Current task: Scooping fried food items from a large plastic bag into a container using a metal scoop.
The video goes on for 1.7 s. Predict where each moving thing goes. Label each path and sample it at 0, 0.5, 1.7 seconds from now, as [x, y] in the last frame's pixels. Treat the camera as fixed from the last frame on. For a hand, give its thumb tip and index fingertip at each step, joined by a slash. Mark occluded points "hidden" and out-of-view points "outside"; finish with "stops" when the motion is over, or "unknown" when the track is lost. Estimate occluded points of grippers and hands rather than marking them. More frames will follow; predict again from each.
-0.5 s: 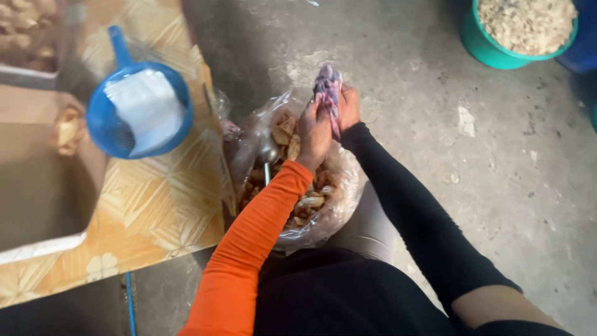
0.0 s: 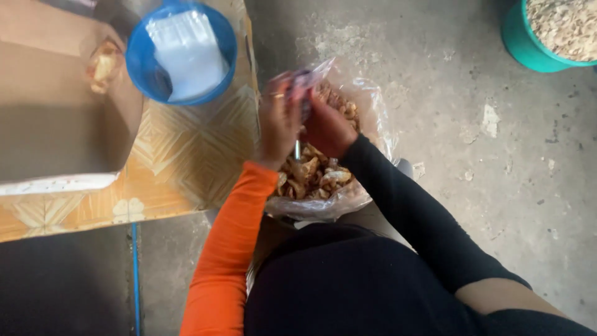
pink patterned cloth rag: [298, 91] [175, 163] [197, 173]
metal scoop: [298, 147] hidden [336, 137]
left hand: [303, 97]/[298, 85] [214, 155]/[174, 137] [150, 46]/[158, 52]
right hand: [304, 124]/[308, 124] [299, 151]/[302, 139] [346, 127]/[348, 128]

